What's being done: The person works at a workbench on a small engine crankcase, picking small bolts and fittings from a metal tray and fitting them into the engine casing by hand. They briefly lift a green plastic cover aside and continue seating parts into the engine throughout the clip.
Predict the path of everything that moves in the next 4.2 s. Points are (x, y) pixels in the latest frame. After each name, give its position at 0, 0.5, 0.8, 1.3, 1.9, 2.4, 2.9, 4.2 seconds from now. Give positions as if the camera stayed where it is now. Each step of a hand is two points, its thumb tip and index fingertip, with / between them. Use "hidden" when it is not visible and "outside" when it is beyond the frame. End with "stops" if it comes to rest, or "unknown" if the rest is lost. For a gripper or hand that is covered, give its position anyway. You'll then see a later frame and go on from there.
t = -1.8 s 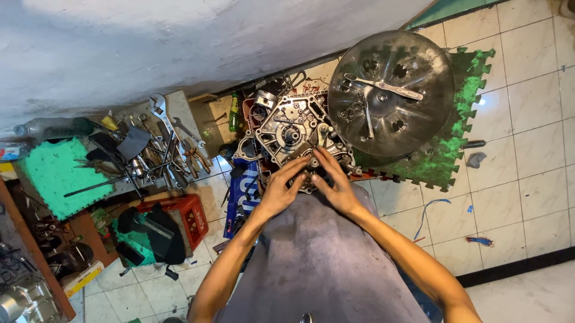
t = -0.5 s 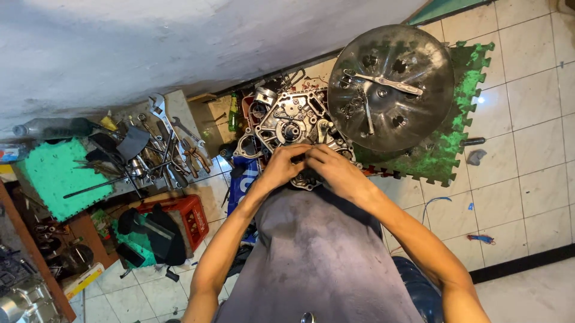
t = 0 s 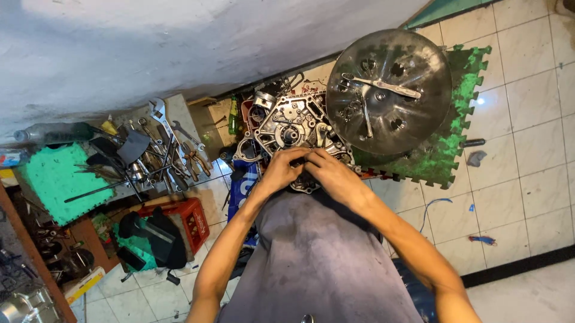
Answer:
right hand: (320, 178)/(310, 168) (320, 174)/(311, 160) (317, 175)/(314, 159) (321, 179)/(309, 165) (315, 175)/(310, 159) (310, 169)/(315, 157) (321, 180)/(309, 168) (312, 174)/(312, 162)

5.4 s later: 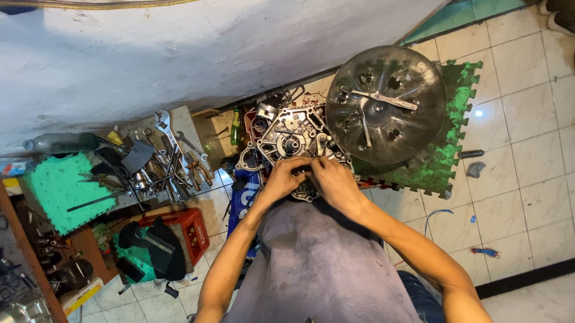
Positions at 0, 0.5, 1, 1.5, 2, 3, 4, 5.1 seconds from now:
small metal bolt: hidden hidden hidden (358, 138) (340, 148) (400, 111) (332, 161) (379, 122)
left hand: (307, 175)/(309, 161) (309, 176)/(313, 161) (317, 179)/(316, 162) (318, 175)/(317, 156) (334, 166)/(331, 144) (311, 177)/(311, 162) (329, 163)/(330, 145) (314, 177)/(307, 160)
right hand: (316, 178)/(315, 166) (334, 178)/(323, 158) (370, 129)/(373, 120) (358, 140)/(358, 134) (344, 148)/(343, 146) (402, 114)/(403, 107) (340, 166)/(338, 152) (379, 126)/(382, 119)

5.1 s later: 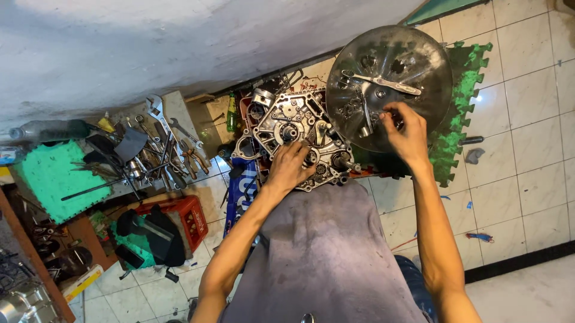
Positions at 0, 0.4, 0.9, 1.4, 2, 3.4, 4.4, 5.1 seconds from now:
small metal bolt: (384, 110) (375, 116) (374, 118) (369, 124) (357, 135) (348, 141) hidden hidden
left hand: (314, 167)/(307, 149) (315, 169)/(309, 149) (313, 170)/(308, 150) (312, 169)/(307, 151) (301, 165)/(296, 148) (307, 162)/(299, 147) stops
right hand: (383, 115)/(386, 107) (376, 120)/(379, 114) (376, 121)/(378, 115) (369, 128)/(371, 121) (358, 137)/(359, 131) (349, 146)/(349, 137) (317, 179)/(316, 149) (313, 178)/(311, 149)

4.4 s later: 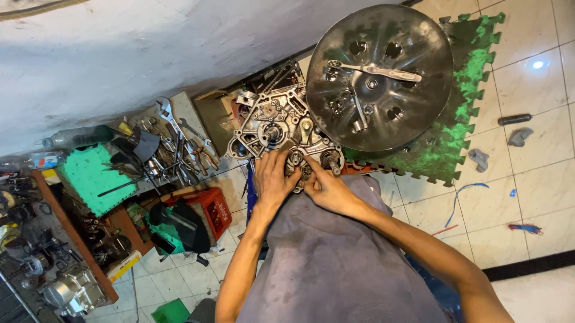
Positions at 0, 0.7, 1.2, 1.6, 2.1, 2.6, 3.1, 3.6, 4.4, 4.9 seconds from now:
small metal ring: hidden hidden hidden hidden hidden (300, 158) (301, 160) (302, 161) (318, 164) (373, 116)
left hand: (296, 168)/(288, 151) (297, 168)/(287, 151) (297, 172)/(291, 151) (297, 168)/(290, 152) (297, 172)/(289, 153) (297, 173)/(290, 155) (296, 168)/(289, 153) (298, 169)/(294, 153) (313, 172)/(306, 152) (289, 164)/(285, 155)
right hand: (305, 187)/(304, 155) (301, 186)/(299, 155) (303, 179)/(300, 151) (302, 175)/(304, 156) (301, 178)/(303, 157) (301, 173)/(304, 154) (304, 173)/(305, 155) (304, 178)/(306, 157) (329, 168)/(326, 164) (373, 119)/(372, 119)

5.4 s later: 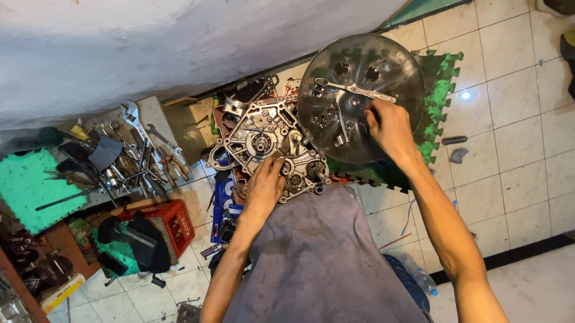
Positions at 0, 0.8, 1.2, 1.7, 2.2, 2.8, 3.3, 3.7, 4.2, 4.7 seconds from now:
dark metal washer: hidden hidden hidden hidden hidden (313, 171) (327, 169) (334, 155) (343, 155) hidden
left hand: (282, 177)/(282, 159) (291, 170)/(283, 156) (289, 168)/(281, 155) (291, 170)/(285, 156) (292, 172)/(286, 158) (305, 177)/(308, 157) (321, 178)/(322, 154) (327, 161)/(325, 145) (329, 159)/(331, 153) (245, 154)/(247, 145)
right hand: (369, 112)/(369, 108) (368, 125)/(368, 119) (356, 131)/(356, 124) (349, 137)/(349, 130) (345, 139)/(345, 132) (324, 187)/(329, 158) (329, 182)/(335, 158) (343, 164)/(341, 146) (354, 154)/(351, 143) (370, 125)/(363, 117)

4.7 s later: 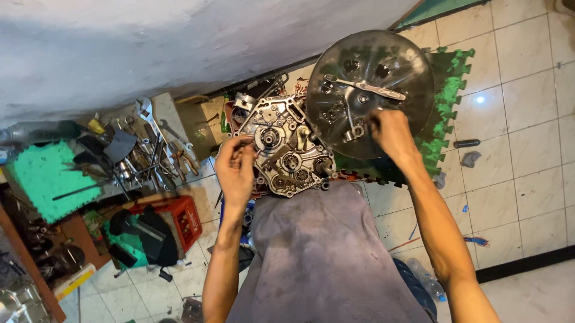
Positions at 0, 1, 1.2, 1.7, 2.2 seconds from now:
left hand: (253, 149)/(254, 140) (290, 170)/(293, 156) (289, 170)/(291, 157) (293, 171)/(291, 158) (266, 172)/(258, 162)
right hand: (375, 124)/(368, 116) (379, 168)/(371, 150) (386, 170)/(378, 155) (378, 172)/(372, 159) (345, 147)/(347, 139)

